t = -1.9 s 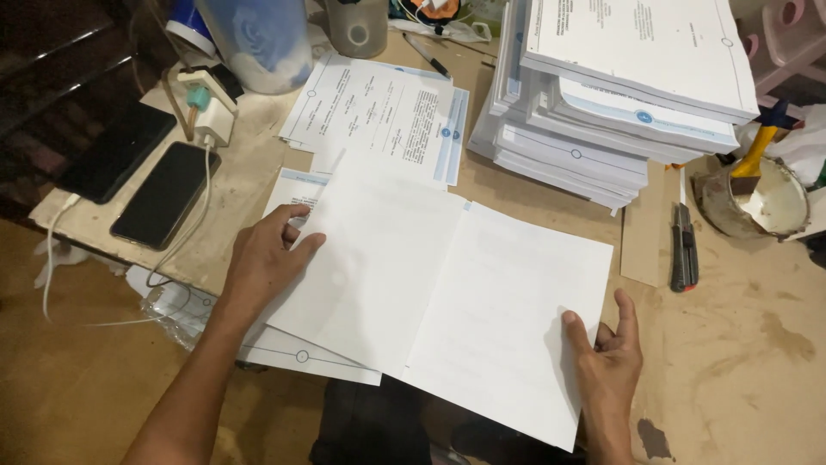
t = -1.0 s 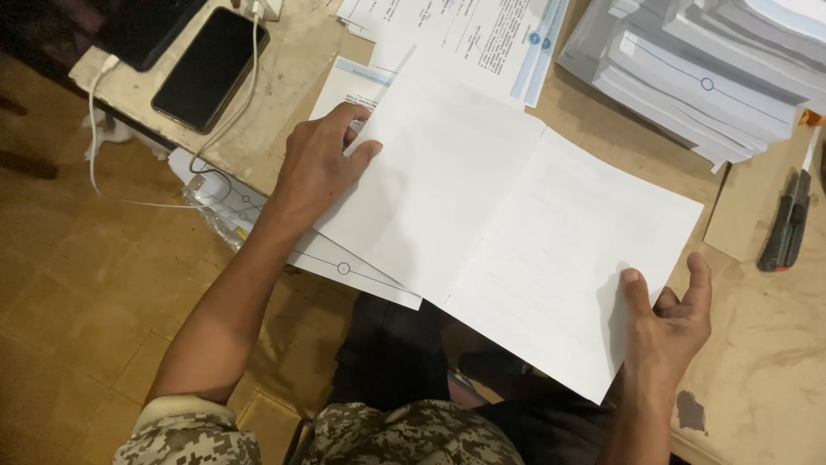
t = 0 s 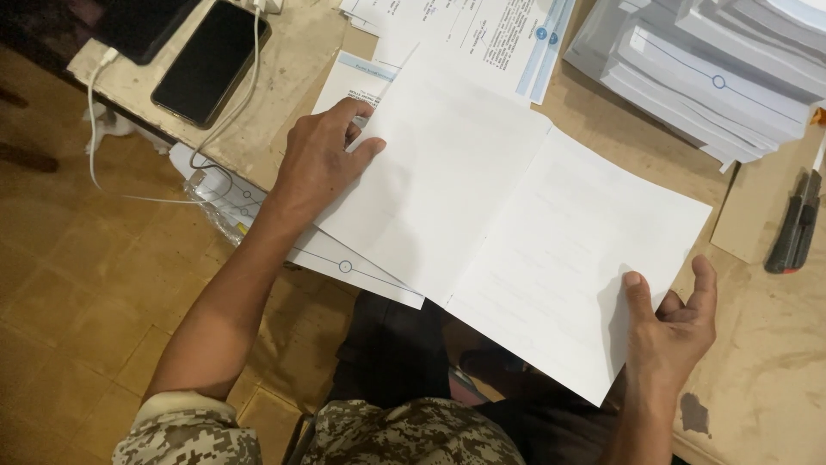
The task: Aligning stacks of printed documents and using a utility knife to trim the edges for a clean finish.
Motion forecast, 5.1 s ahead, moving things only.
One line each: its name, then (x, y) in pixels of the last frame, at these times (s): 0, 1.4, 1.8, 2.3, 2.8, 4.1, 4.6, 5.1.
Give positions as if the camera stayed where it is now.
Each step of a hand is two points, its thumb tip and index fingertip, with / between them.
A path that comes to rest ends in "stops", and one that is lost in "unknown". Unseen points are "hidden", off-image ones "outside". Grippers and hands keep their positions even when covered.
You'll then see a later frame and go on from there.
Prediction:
loose printed certificate sheet: (578, 258) (582, 261) (569, 255) (567, 260) (569, 256) (553, 254) (553, 253) (561, 256)
left hand: (379, 145)/(369, 113) (570, 286)/(559, 221) (578, 323)/(575, 229) (577, 324)/(578, 227) (578, 353)/(584, 290) (590, 361)/(607, 272) (596, 359)/(602, 265) (607, 354)/(602, 273)
right hand: (635, 274)/(697, 257) (633, 275)/(689, 256) (589, 352)/(621, 328) (643, 260)/(667, 223) (661, 250)/(696, 232) (671, 222)/(659, 216) (684, 209)/(669, 215) (616, 324)/(619, 319)

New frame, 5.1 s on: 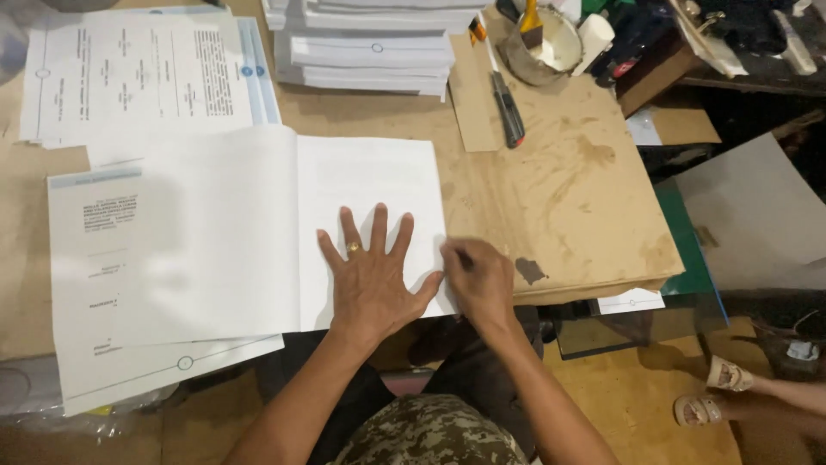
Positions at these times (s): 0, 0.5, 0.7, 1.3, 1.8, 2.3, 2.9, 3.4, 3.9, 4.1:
left hand: (438, 277)/(405, 223) (439, 278)/(405, 218) (436, 280)/(404, 219) (422, 243)/(386, 182) (437, 258)/(387, 180) (435, 263)/(385, 178) (431, 266)/(382, 176) (432, 251)/(379, 188) (378, 337)/(391, 277) (374, 342)/(381, 279)
right hand: (445, 251)/(445, 246) (454, 305)/(454, 296) (444, 235)/(437, 233) (433, 149)/(428, 149) (452, 309)/(448, 305) (451, 275)/(445, 271) (439, 170)/(433, 171) (471, 375)/(466, 369) (536, 234)/(544, 215) (535, 234)/(538, 221)

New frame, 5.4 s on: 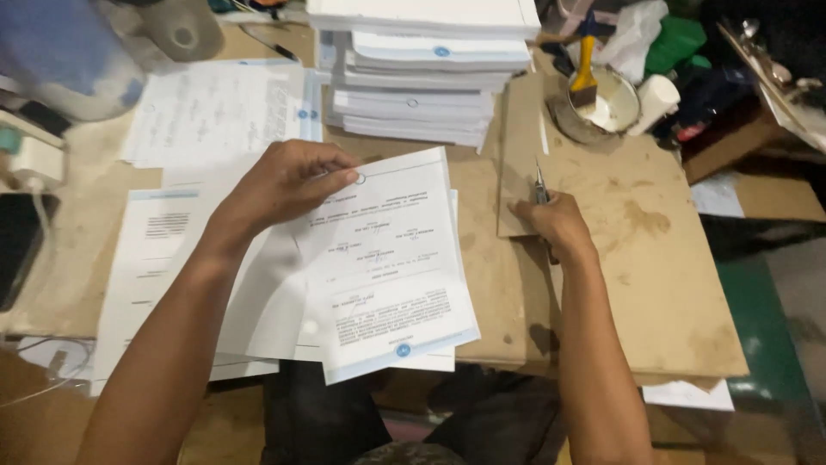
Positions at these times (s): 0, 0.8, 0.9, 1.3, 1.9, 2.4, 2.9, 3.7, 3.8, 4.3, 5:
loose printed certificate sheet: (385, 265) (527, 264) (527, 262) (522, 265) (513, 270) (512, 262) (518, 265) (529, 265) stops
black and red utility knife: (545, 207) outside outside (670, 456) (605, 351) (587, 395) (582, 395) (588, 396) (588, 396) (587, 395) (555, 404)
brown cardboard strip: (519, 158) (721, 388) (716, 381) (617, 340) (557, 283) (567, 280) (565, 273) (569, 269) (569, 269) (568, 270) (556, 280)
left hand: (351, 181)/(365, 175) (531, 184)/(527, 187) (530, 181)/(526, 185) (523, 200)/(532, 187) (514, 221)/(517, 221) (510, 225)/(522, 222) (533, 234)/(535, 212) (545, 236)/(558, 215) stops
right hand: (511, 205)/(529, 203) (717, 451)/(723, 447) (719, 445)/(721, 441) (659, 421)/(646, 405) (593, 338)/(603, 327) (554, 378)/(590, 362) (560, 372)/(593, 360) (564, 370)/(595, 362) (565, 369)/(594, 361) (565, 370)/(590, 360) (530, 381)/(563, 376)

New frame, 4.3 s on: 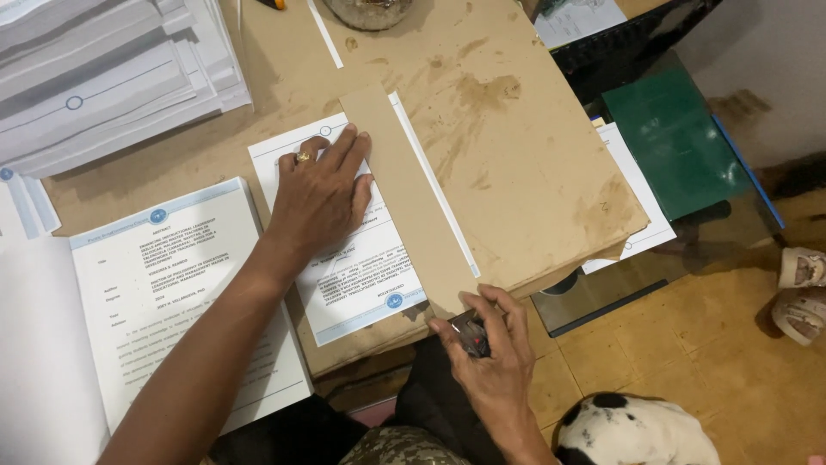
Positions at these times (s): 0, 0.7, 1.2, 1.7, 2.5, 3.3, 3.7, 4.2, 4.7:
left hand: (364, 179)/(364, 140) (364, 176)/(362, 139) (366, 177)/(367, 136) (366, 180)/(366, 135) (365, 179)/(365, 139) (366, 180)/(366, 136) (367, 179)/(366, 135) (418, 232)/(365, 139) (426, 246)/(377, 138)
right hand: (436, 322)/(459, 297) (443, 323)/(474, 301) (441, 331)/(474, 304) (436, 325)/(470, 303) (437, 324)/(460, 300) (434, 325)/(468, 305) (437, 322)/(464, 303) stops

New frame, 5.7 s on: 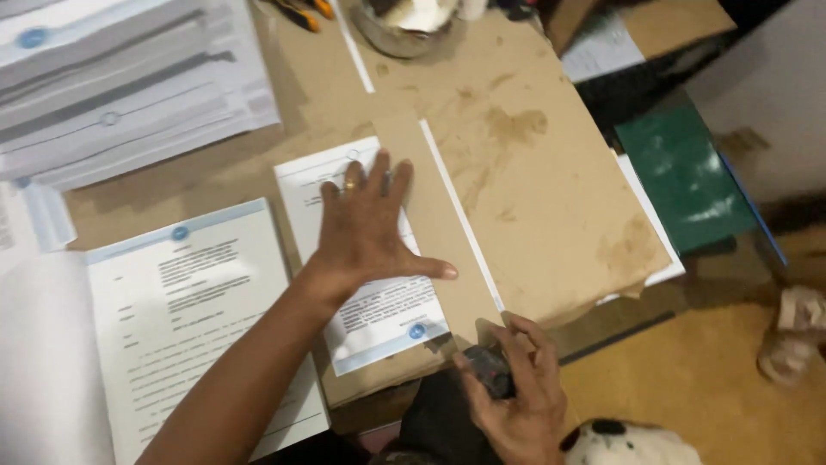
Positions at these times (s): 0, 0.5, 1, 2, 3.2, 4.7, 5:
black and red utility knife: (487, 368) (481, 370) (482, 372) (477, 364) (481, 374) (591, 295) (526, 241)
left hand: (454, 277)/(406, 164) (433, 294)/(409, 169) (434, 294)/(409, 168) (435, 292)/(398, 173) (431, 296)/(394, 169) (441, 281)/(400, 163) (439, 285)/(402, 169)
right hand: (468, 354)/(490, 325) (469, 362)/(492, 331) (471, 364)/(491, 332) (452, 360)/(481, 329) (465, 359)/(490, 335) (550, 283)/(547, 263) (513, 250)/(523, 188)

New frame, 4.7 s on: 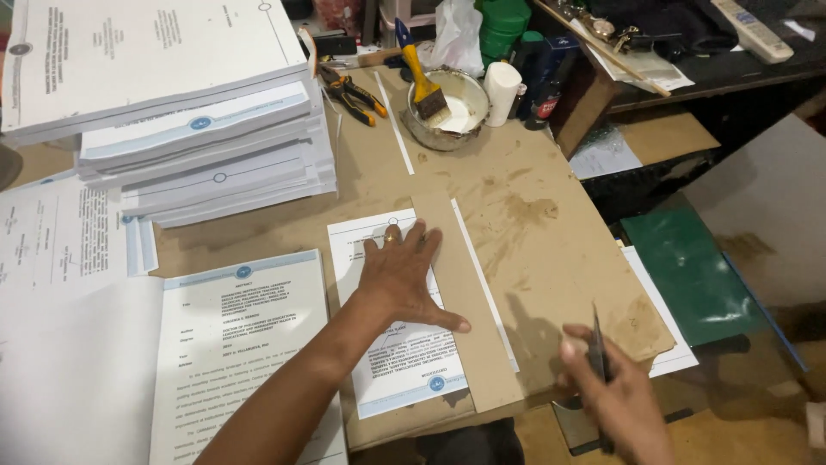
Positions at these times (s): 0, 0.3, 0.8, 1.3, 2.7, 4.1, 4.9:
loose printed certificate sheet: (416, 307) (412, 306) (410, 305) (408, 304) (407, 302) (385, 304) (398, 307)
black and red utility knife: (600, 362) (541, 306) (469, 226) (468, 226) (537, 412) (598, 360) (550, 327)
thin white paper offcut: hidden hidden hidden hidden (478, 280) (505, 344) (371, 78)
left hand: (466, 334)/(436, 232) (464, 337)/(437, 237) (472, 342)/(439, 233) (473, 339)/(440, 229) (473, 345)/(440, 227) (502, 357)/(515, 303) (401, 255)/(382, 206)
right hand: (563, 346)/(560, 331) (530, 312)/(539, 261) (475, 236)/(474, 209) (473, 234)/(471, 211) (550, 447)/(544, 393) (562, 409)/(584, 388) (543, 334)/(551, 310)

